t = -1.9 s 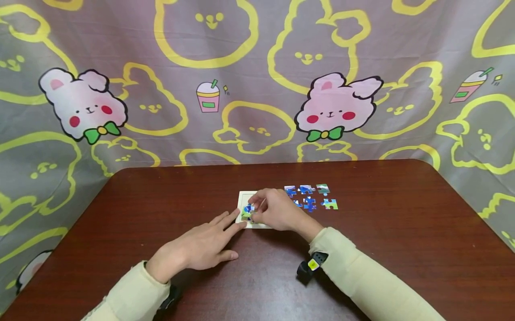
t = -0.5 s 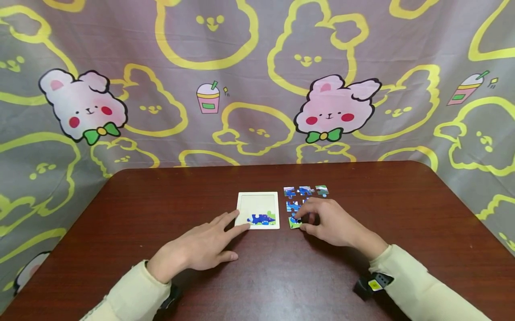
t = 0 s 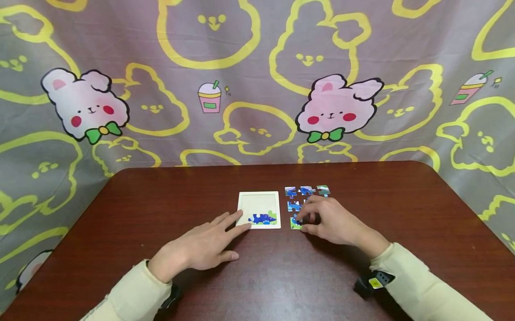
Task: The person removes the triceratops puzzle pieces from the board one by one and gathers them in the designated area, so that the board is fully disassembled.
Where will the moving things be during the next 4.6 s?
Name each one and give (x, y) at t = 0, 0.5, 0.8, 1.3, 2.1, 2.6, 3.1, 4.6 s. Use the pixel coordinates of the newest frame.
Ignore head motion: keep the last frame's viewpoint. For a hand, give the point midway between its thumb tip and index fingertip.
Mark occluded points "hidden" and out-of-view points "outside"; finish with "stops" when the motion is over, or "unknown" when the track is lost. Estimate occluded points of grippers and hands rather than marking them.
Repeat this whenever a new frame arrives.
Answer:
right hand: (299, 226) (274, 216) (262, 217) (259, 221) stops

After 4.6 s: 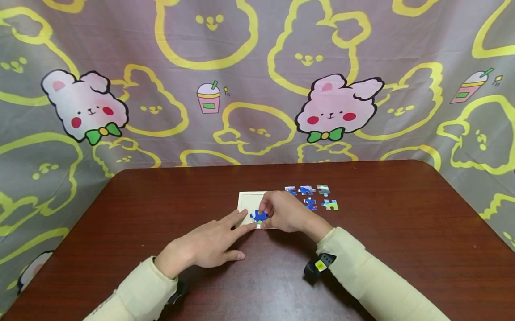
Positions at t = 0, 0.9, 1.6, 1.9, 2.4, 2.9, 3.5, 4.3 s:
dark blue edge puzzle piece: (260, 216) (278, 208) (316, 222) stops
left hand: (250, 241) (257, 236) (261, 238) stops
right hand: (261, 221) (279, 211) (316, 224) (316, 226) (305, 219) (279, 217) (269, 222) (271, 222)

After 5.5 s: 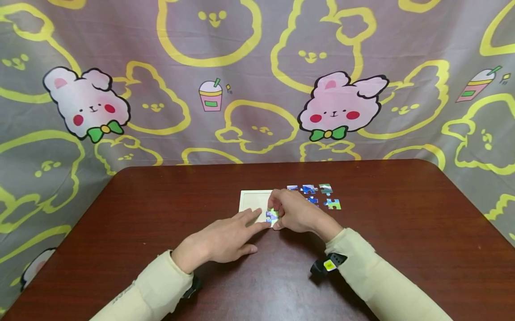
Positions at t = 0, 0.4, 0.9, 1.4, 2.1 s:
lime green and navy corner puzzle piece: (273, 217) (272, 216) (272, 214) (273, 215) (291, 209)
right hand: (272, 220) (272, 220) (271, 219) (272, 218) (289, 208)

